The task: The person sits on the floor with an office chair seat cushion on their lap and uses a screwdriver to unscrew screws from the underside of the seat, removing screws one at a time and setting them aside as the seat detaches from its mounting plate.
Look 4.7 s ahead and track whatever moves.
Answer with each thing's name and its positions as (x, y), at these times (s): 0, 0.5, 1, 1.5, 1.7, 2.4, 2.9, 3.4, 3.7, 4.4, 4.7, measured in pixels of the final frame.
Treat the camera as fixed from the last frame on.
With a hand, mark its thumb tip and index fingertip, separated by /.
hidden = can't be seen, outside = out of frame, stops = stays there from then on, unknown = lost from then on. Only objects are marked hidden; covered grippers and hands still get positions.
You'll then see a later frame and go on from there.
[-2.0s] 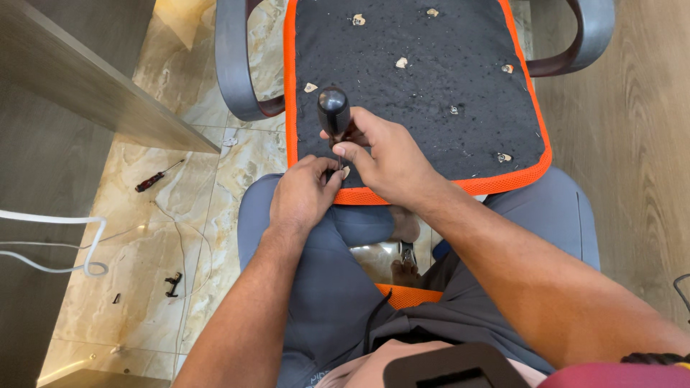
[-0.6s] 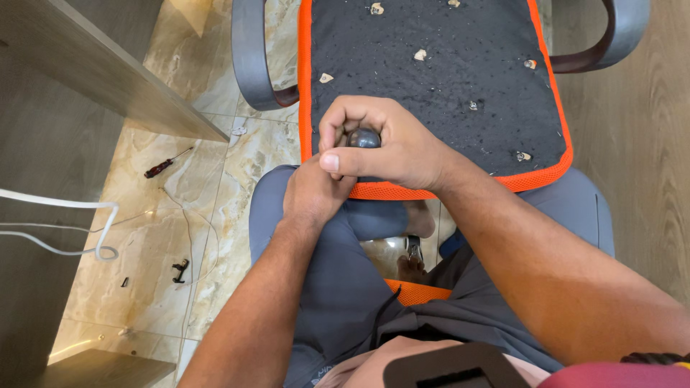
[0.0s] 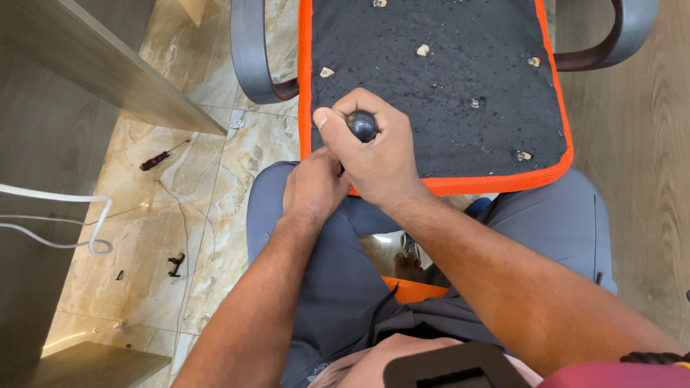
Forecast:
black-handled screwdriver: (361, 127) (411, 122) (469, 115) (439, 115) (437, 115) (422, 115) (433, 113) (441, 114) (450, 115) (507, 105) (459, 114)
orange-edged black seat cushion: (431, 81) (431, 81) (431, 81) (431, 81) (431, 81) (431, 81) (431, 81) (409, 59) (407, 57) (429, 85) (447, 100)
left hand: (352, 170)/(344, 165) (352, 160)/(340, 159) (363, 123)/(362, 114) (391, 112)/(410, 90) (389, 104)/(412, 84) (405, 100)/(420, 93) (337, 89)/(350, 82) (320, 97)/(274, 87) (318, 94)/(294, 116) (364, 143)/(343, 173) (390, 178)/(347, 209)
right hand: (324, 118)/(333, 129) (366, 122)/(368, 128) (441, 116)/(441, 121) (422, 125)/(426, 112) (422, 124)/(432, 117) (409, 126)/(417, 118) (420, 119)/(434, 122) (426, 123)/(437, 120) (433, 124)/(442, 118) (481, 107)/(489, 99) (437, 130)/(443, 122)

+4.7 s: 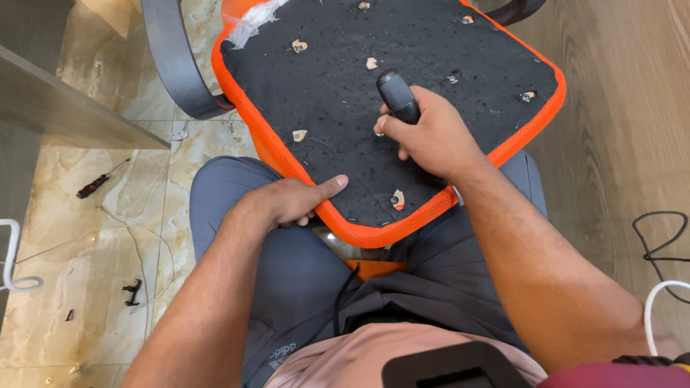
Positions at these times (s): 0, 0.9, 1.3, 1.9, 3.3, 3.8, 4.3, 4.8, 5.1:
black-handled screwdriver: (404, 108) (363, 130) (351, 126) (341, 136) (339, 134) (336, 136) (350, 122) (352, 79) (338, 87)
orange-edged black seat cushion: (384, 99) (400, 103) (422, 108) (419, 116) (432, 116) stops
left hand: (346, 181)/(308, 218) (320, 163)/(305, 141) (329, 163)/(326, 153) (333, 176)/(323, 172) (331, 170)/(323, 167) (332, 171)/(321, 166) (335, 167)/(327, 157) stops
right hand: (384, 127)/(390, 118) (342, 146)/(340, 140) (332, 148)/(336, 140) (330, 165)/(333, 157) (330, 164)/(337, 154) (331, 161)/(335, 153) (332, 135)/(343, 136) (336, 117)/(332, 101) (343, 145)/(333, 146)

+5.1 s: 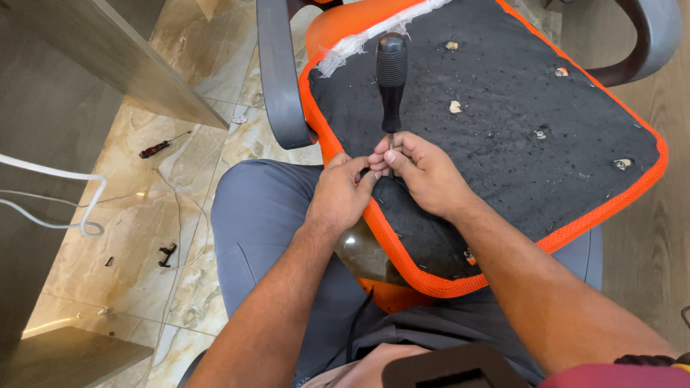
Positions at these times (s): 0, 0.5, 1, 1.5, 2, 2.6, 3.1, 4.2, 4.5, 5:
black-handled screwdriver: (391, 97) (411, 92) (409, 93) (405, 94) (387, 92) (421, 101) (424, 80) (396, 100) stops
right hand: (388, 152)/(378, 151) (382, 145)/(374, 137) (385, 143)/(376, 134) (383, 145)/(377, 141) (375, 146)/(370, 141) (382, 148)/(382, 137) (415, 129)/(405, 124) (407, 142)/(399, 142) stops

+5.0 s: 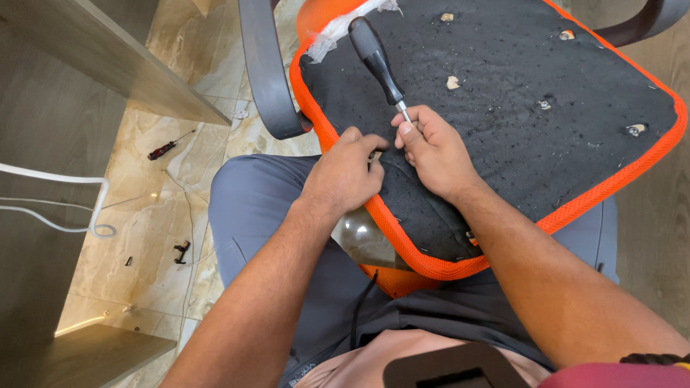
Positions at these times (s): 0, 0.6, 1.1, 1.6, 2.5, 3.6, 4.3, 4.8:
black-handled screwdriver: (386, 81) (385, 82) (390, 82) (388, 81) (392, 79) (415, 65) (393, 78) (399, 79)
left hand: (377, 162)/(379, 150) (377, 157)/(368, 151) (375, 162)/(382, 156) (368, 162)/(372, 143) (375, 156)/(370, 146) (382, 163)/(374, 158) (381, 166)/(373, 155) (379, 165)/(369, 161)
right hand: (402, 127)/(394, 126) (401, 127)/(393, 126) (404, 126)/(396, 125) (404, 125)/(395, 125) (410, 122)/(400, 125) (392, 119)/(381, 113) (380, 129)/(375, 125) (378, 130)/(370, 123)

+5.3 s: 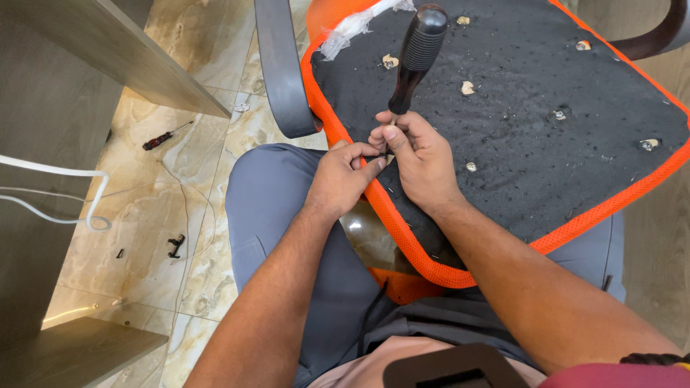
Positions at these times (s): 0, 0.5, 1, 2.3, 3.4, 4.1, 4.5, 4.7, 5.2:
black-handled screwdriver: (406, 84) (402, 84) (399, 74) (402, 74) (377, 80) (382, 78) (388, 78) (379, 83) (361, 89)
right hand: (388, 128)/(381, 128) (384, 130)/(385, 126) (385, 131)/(377, 121) (381, 130)/(376, 116) (378, 133)/(373, 125) (377, 136)/(373, 128) (378, 134)/(372, 129) (373, 138)/(377, 132) (378, 141)/(373, 134)

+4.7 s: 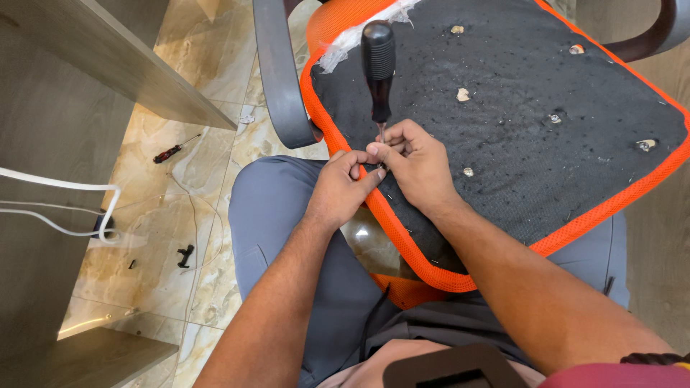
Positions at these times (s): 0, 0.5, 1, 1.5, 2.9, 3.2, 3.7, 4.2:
black-handled screwdriver: (379, 94) (362, 100) (380, 92) (384, 98) (389, 101) (389, 99) (388, 96) (404, 93)

